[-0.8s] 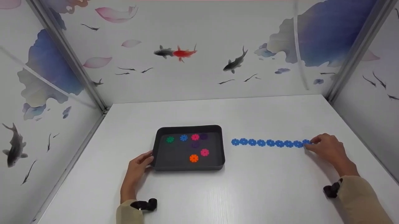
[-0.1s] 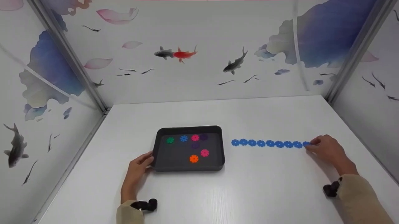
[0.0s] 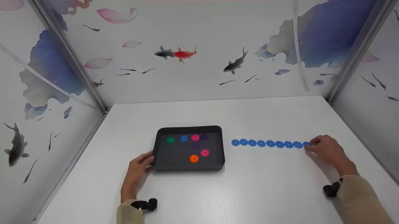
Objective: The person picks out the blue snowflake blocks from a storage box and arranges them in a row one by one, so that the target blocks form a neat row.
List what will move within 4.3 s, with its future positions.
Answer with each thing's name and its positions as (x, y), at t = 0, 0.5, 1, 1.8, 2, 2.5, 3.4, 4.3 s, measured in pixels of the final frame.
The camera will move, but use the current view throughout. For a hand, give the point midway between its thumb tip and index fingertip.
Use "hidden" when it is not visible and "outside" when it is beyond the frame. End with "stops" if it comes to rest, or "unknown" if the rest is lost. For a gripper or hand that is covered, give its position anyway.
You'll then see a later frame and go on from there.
right hand: (309, 145) (284, 134) (251, 132) (217, 133) (204, 135) (191, 135) (188, 135) (188, 138)

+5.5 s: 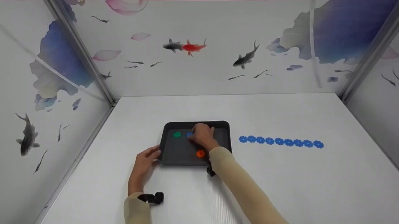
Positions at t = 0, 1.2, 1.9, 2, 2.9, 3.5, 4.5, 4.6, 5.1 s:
blue snowflake block: (190, 134) (190, 134) (197, 130) (199, 130) (230, 129) (260, 128) (315, 123) (320, 125) (328, 136)
right hand: (194, 135) (195, 137) (201, 132) (202, 132) (233, 133) (263, 131) (317, 126) (321, 127) (329, 139)

